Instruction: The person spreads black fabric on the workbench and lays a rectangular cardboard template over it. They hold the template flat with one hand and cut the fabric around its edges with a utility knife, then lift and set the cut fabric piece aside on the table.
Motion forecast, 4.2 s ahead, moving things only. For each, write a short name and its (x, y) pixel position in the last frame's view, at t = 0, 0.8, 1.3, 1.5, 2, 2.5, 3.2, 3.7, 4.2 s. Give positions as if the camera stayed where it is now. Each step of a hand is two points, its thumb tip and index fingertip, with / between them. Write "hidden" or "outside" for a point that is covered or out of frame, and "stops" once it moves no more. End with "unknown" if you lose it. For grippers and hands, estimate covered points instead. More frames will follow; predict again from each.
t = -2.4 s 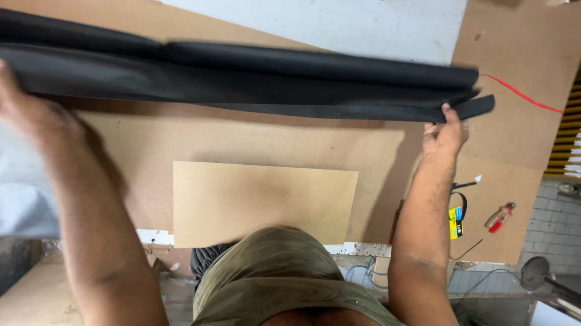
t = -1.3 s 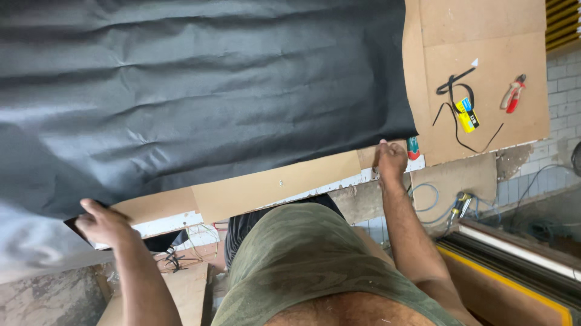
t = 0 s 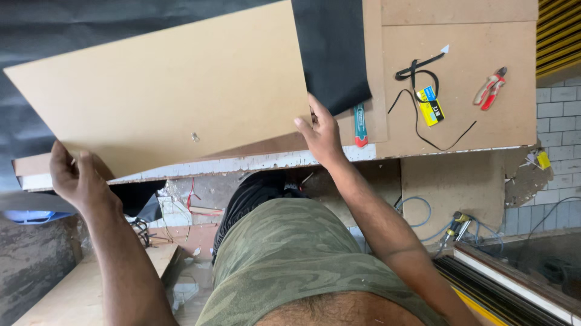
rectangular cardboard template: (177, 91) (251, 91) (268, 96) (273, 98) (277, 96) (285, 93) (288, 93) (282, 94) (279, 94)
teal and red utility knife: (360, 124) (394, 109) (399, 116) stops
left hand: (91, 154)/(69, 141) (184, 125)/(164, 106) (198, 139)/(188, 122) (203, 141)/(193, 124) (207, 141)/(199, 124) (210, 140)/(198, 122) (214, 140)/(203, 124) stops
right hand: (298, 122)/(305, 96) (373, 119)/(390, 106) (361, 121)/(362, 114) (365, 121)/(366, 118) (369, 121)/(372, 113) (369, 120)/(370, 115) (371, 121)/(373, 116) (373, 118)/(375, 115) (374, 120)/(378, 114)

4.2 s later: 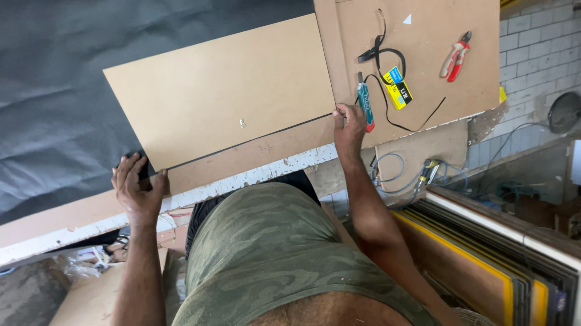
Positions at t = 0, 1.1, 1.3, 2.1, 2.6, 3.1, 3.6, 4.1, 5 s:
teal and red utility knife: (365, 104) (365, 104) (365, 104) (365, 104) (363, 99) (313, 72) (135, 49) (145, 53) (296, 21)
left hand: (163, 173)/(146, 159) (160, 175)/(145, 164) (160, 173)/(147, 163) (162, 171)/(147, 159) (138, 174)/(119, 160) (198, 100)/(142, 89) (194, 99)/(154, 77) (193, 102)/(158, 79) (219, 101)/(161, 89)
right hand: (336, 113)/(339, 106) (342, 114)/(344, 107) (339, 114)/(341, 109) (340, 115)/(339, 110) (355, 108)/(364, 91) (304, 68)/(301, 58) (125, 55)/(101, 48) (134, 58)/(114, 56) (285, 19)/(266, 17)

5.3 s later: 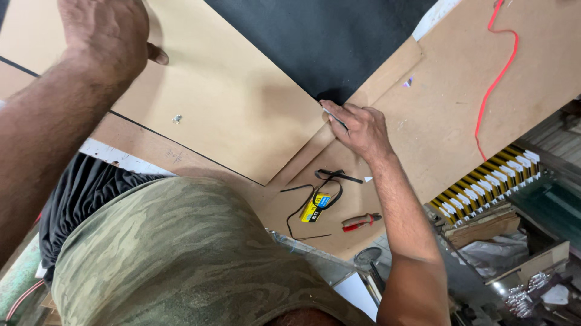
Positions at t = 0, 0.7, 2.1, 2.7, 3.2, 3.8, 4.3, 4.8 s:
teal and red utility knife: (337, 120) (353, 152) outside outside outside outside (2, 149) (212, 191)
left hand: (154, 62)/(105, 15) (166, 58)/outside outside/(161, 15) outside/(134, 14) outside/(144, 20) (82, 8)/(169, 26) (111, 7)/(180, 26) (225, 128)/(255, 159)
right hand: (332, 117)/(324, 99) (346, 150)/(354, 134) outside outside outside outside outside/(49, 136) (217, 189)/(238, 199)

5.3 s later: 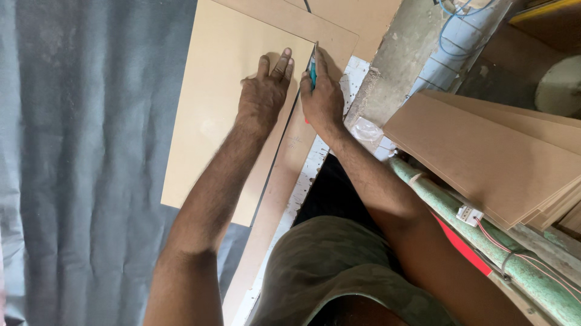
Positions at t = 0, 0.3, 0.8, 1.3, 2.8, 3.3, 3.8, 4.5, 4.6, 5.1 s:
teal and red utility knife: (312, 77) (313, 75) (288, 150) (284, 168) (252, 272) (307, 239) (320, 151) outside outside (277, 1)
thin black fabric strip: hidden hidden hidden hidden (270, 179) (283, 153) (285, 118) outside outside hidden
left hand: (261, 102)/(288, 60) (259, 101)/(288, 62) (259, 102)/(289, 59) (235, 201)/(240, 171) (234, 203)/(242, 174) (234, 204)/(242, 175) (232, 209)/(239, 178) (239, 210)/(207, 203) (243, 209)/(211, 206) (242, 209)/(212, 208)
right hand: (304, 75)/(321, 47) (307, 77)/(321, 49) (283, 146)/(294, 120) (284, 142)/(292, 117) (250, 255)/(256, 229) (301, 213)/(308, 192) (325, 134)/(331, 131) outside (301, 16)/outside (272, 3)/(274, 10)

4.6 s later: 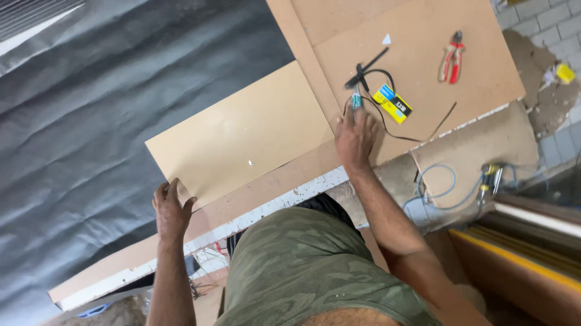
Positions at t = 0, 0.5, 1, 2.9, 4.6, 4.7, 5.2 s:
large black fabric sheet: (95, 131) (95, 131) (99, 167) (147, 123) stops
rectangular cardboard template: (243, 136) (255, 132) (285, 107) hidden (266, 147) (271, 144) (279, 143)
left hand: (195, 201)/(176, 179) (196, 199)/(177, 181) (192, 204)/(176, 180) outside outside (38, 243)/(11, 243) (200, 209)/(176, 184)
right hand: (337, 122)/(353, 106) (327, 104)/(325, 107) (338, 103)/(343, 106) outside (210, 185)/(222, 175) (260, 169)/(282, 163) (334, 152)/(358, 152)

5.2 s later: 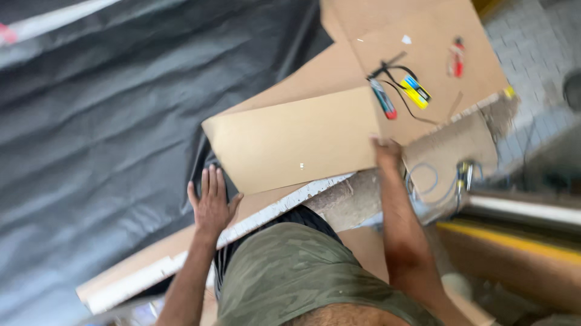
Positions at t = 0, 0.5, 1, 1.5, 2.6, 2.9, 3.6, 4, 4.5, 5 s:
rectangular cardboard template: (298, 139) (329, 89) (119, 190) (129, 205) (146, 205) (144, 205) (147, 203) (147, 206) (148, 203) (156, 204)
left hand: (242, 194)/(218, 169) (258, 195)/(225, 170) (184, 244)/(171, 241) (93, 285)/(65, 279) (96, 289)/(78, 282) (92, 291)/(73, 284) (94, 287)/(76, 281) (94, 288)/(77, 282) (96, 287)/(80, 284) (95, 292)/(79, 287)
right hand: (369, 134)/(387, 135) (431, 105)/(425, 110) (224, 153)/(220, 157) (232, 199)/(231, 192) (247, 202)/(247, 196) (243, 204)/(243, 197) (248, 199)/(248, 194) (247, 198)/(250, 194) (247, 196)/(249, 193) (257, 193)/(258, 187)

